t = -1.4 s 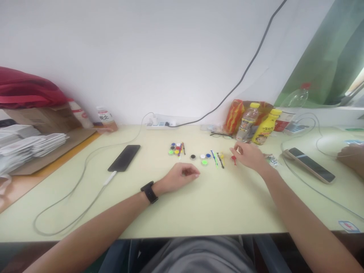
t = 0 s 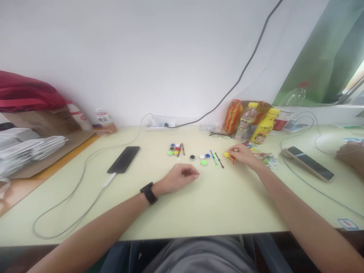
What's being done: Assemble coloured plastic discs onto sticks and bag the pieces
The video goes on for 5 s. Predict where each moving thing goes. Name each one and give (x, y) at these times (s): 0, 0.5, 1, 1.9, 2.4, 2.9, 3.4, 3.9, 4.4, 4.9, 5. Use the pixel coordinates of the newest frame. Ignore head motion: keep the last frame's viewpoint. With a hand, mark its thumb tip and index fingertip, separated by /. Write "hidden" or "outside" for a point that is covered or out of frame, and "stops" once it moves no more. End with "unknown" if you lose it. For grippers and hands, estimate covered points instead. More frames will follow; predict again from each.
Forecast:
green plastic disc: (204, 162) (204, 162) (204, 162) (197, 173) (196, 172) (198, 170) stops
green plastic stick: (216, 161) (216, 161) (216, 161) (215, 158) (215, 165) (196, 175) (199, 169) stops
left hand: (199, 177)/(199, 177) (199, 177)/(199, 178) (199, 177)/(203, 167) (198, 176)/(200, 174) (201, 178)/(200, 173) (202, 181)/(202, 171) (200, 173)/(202, 169) (199, 174)/(202, 168) (199, 174)/(200, 169) (199, 174)/(199, 167) (198, 172)/(198, 168)
right hand: (229, 153)/(228, 155) (228, 154)/(228, 154) (219, 159)/(216, 160) (215, 158)/(214, 159) (210, 167)/(212, 167) (203, 169)/(200, 168) (202, 170)/(201, 170) (203, 172)/(204, 175) (203, 171)/(204, 173) (207, 166)/(204, 159) (209, 167)/(203, 159)

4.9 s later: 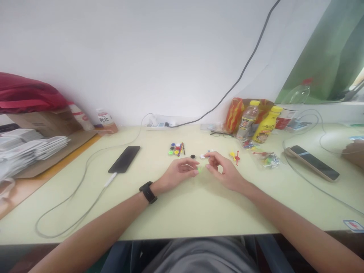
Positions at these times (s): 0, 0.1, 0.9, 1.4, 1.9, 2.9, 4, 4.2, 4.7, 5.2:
green plastic disc: (199, 168) (198, 169) (197, 168) (198, 168) (198, 166) (197, 167) (229, 155) (233, 154) hidden hidden
green plastic stick: (201, 170) (200, 171) (198, 170) (199, 172) (199, 167) (199, 167) (227, 155) (231, 154) hidden hidden
left hand: (199, 174)/(199, 166) (198, 172)/(198, 167) (196, 168)/(196, 166) (197, 170)/(197, 167) (196, 169)/(196, 166) (196, 168)/(196, 164) (188, 171)/(195, 166) (189, 172)/(196, 168) (191, 174)/(198, 172) (189, 172)/(197, 174)
right hand: (208, 166)/(204, 158) (209, 167)/(204, 159) (205, 170)/(211, 173) (202, 171)/(206, 170) (206, 165)/(205, 152) (213, 155)/(208, 169) (230, 157)/(234, 160) (233, 157)/(235, 157) (216, 159)/(215, 162) (219, 156)/(219, 157)

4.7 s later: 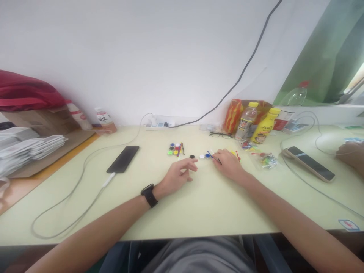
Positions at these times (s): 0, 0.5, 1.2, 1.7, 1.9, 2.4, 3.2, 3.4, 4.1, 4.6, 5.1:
blue plastic disc: (207, 155) (207, 155) (207, 156) (203, 170) (196, 178) (195, 172) (195, 170) (195, 171) (198, 169) stops
blue plastic stick: (211, 155) (214, 150) (215, 157) (211, 167) (203, 174) (192, 171) (193, 170) (193, 172) (200, 171) (203, 168) (201, 168)
left hand: (190, 174)/(197, 172) (188, 172)/(196, 174) (190, 172)/(196, 177) (198, 179)/(200, 167) (200, 184)/(201, 179) (201, 179)/(198, 173) (199, 174)/(197, 170) (199, 175)/(196, 173) (199, 172)/(197, 168) stops
right hand: (215, 160)/(213, 162) (218, 156)/(218, 157) (218, 159)/(213, 159) (216, 167)/(211, 169) (211, 174)/(204, 177) (203, 173)/(198, 169) (204, 173)/(202, 177) (203, 173)/(202, 176) (209, 166)/(203, 155) (209, 171)/(217, 181) (207, 164)/(207, 172)

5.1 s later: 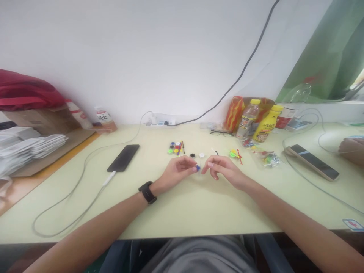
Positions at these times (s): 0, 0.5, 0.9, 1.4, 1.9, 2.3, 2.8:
blue plastic disc: (198, 168) (198, 168) (196, 164) (196, 165) (198, 167) (209, 162) hidden
blue plastic stick: (200, 169) (200, 168) (197, 164) (199, 167) (200, 165) (208, 157) (230, 158)
left hand: (199, 171)/(197, 167) (199, 172)/(197, 167) (196, 166)/(194, 163) (197, 169)/(194, 165) (198, 171)/(196, 166) (196, 167)/(195, 158) (195, 167)/(194, 162)
right hand: (208, 163)/(207, 171) (208, 164)/(206, 165) (210, 159)/(208, 174) (211, 160)/(206, 171) (203, 170)/(201, 168) (212, 163)/(213, 165) (234, 157)/(239, 159)

